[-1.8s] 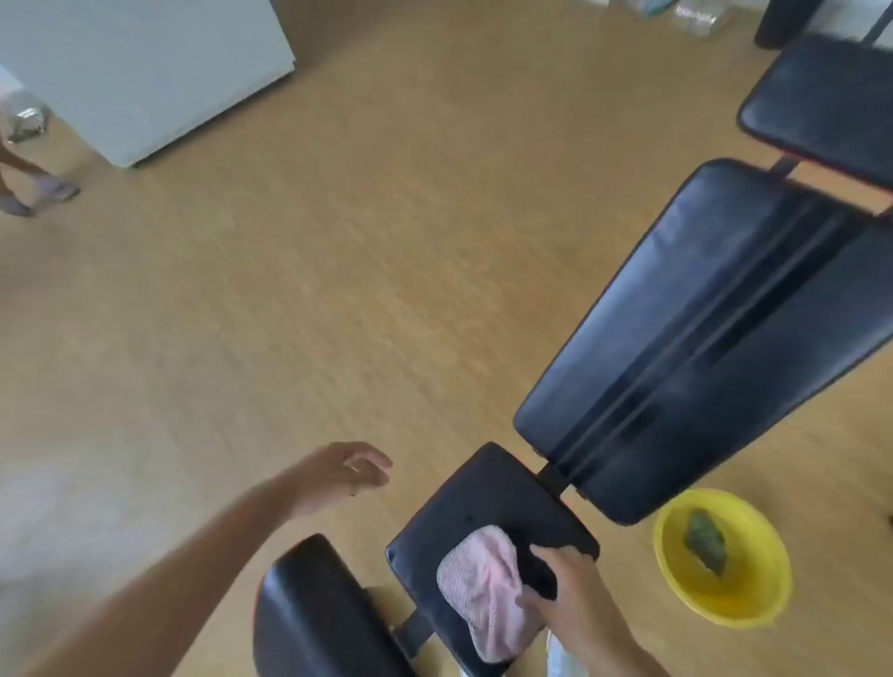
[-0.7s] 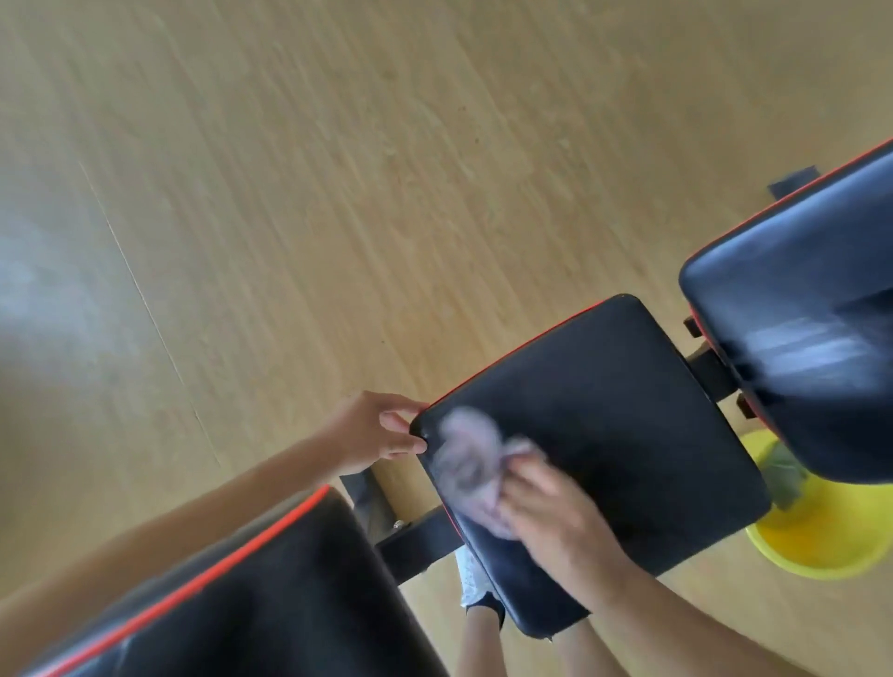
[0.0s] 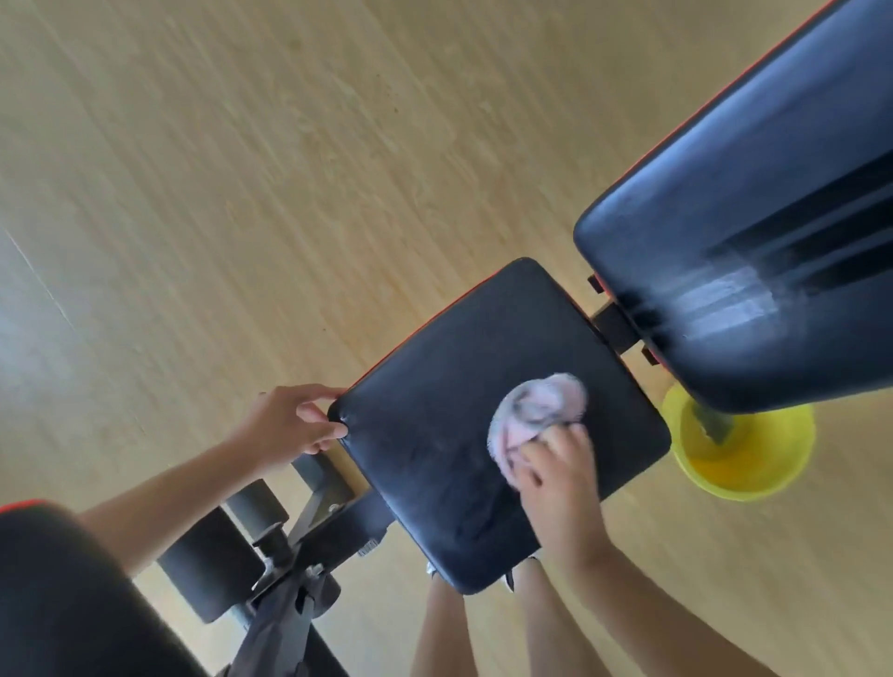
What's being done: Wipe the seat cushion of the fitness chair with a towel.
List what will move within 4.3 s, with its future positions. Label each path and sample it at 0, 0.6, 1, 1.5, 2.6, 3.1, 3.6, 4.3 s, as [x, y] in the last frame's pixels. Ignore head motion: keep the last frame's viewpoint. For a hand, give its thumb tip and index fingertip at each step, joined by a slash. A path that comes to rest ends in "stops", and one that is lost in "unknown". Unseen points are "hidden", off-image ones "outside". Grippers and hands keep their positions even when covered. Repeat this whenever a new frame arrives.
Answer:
pink towel: [533, 419] [377, 372] [406, 348] [516, 283] [442, 594] [380, 481] [511, 584] [448, 503]
left hand: [340, 429]/[353, 400] [338, 433]/[346, 404] [340, 430]/[350, 397] [342, 426]/[347, 424] [343, 427]/[335, 430] [342, 428]/[337, 435] [344, 429]/[335, 439] [340, 437]/[330, 426]
right hand: [526, 447]/[517, 470] [406, 374]/[412, 370] [422, 337]/[443, 343] [524, 287]/[552, 289] [430, 585]/[433, 604] [359, 452]/[357, 455] [528, 566]/[529, 566] [475, 517]/[465, 523]

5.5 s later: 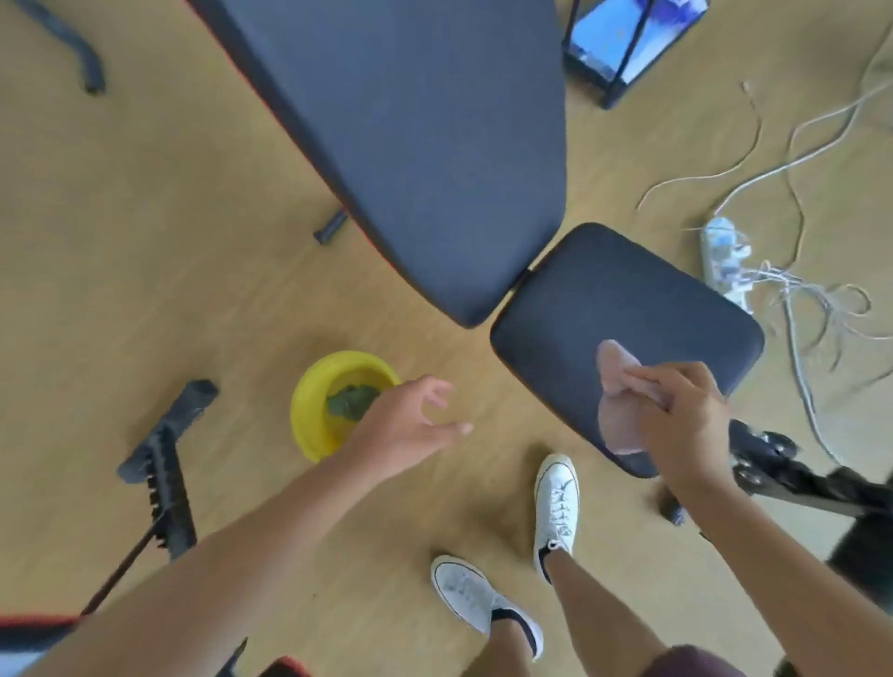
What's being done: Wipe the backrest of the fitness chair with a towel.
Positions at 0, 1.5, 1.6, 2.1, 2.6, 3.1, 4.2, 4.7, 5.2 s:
pink towel: [622, 398] [518, 375] [535, 353] [568, 271] [623, 234] [731, 292] [690, 430] [666, 453] [524, 365]
left hand: [473, 423]/[455, 391] [513, 344]/[505, 316] [512, 341]/[505, 319] [511, 337]/[506, 309] [527, 333]/[504, 314] [515, 334]/[501, 307] [510, 338]/[498, 315] [513, 339]/[500, 314] [506, 341]/[506, 324]
right hand: [648, 390]/[628, 376] [545, 380]/[541, 380] [552, 349]/[557, 351] [579, 277]/[584, 284] [636, 232]/[633, 247] [711, 292]/[751, 292] [693, 409]/[698, 446] [679, 440]/[656, 462] [539, 372]/[516, 379]

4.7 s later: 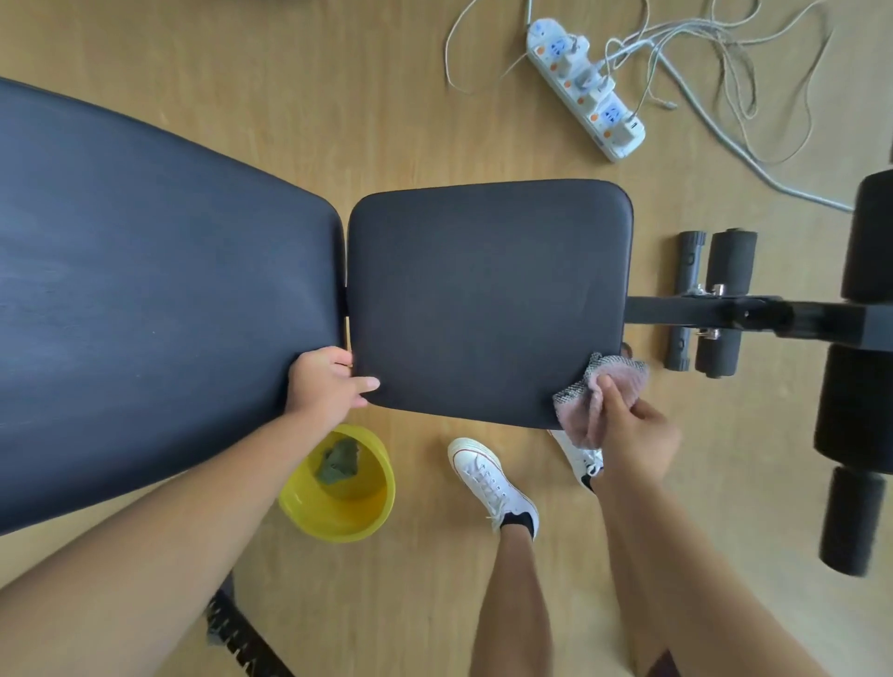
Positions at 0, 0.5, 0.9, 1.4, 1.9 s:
pink towel: [594, 399] [408, 401] [551, 415] [589, 411] [605, 299]
right hand: [599, 378]/[591, 412] [423, 402]/[412, 416] [560, 398]/[539, 429] [586, 396]/[583, 424] [600, 291]/[631, 328]

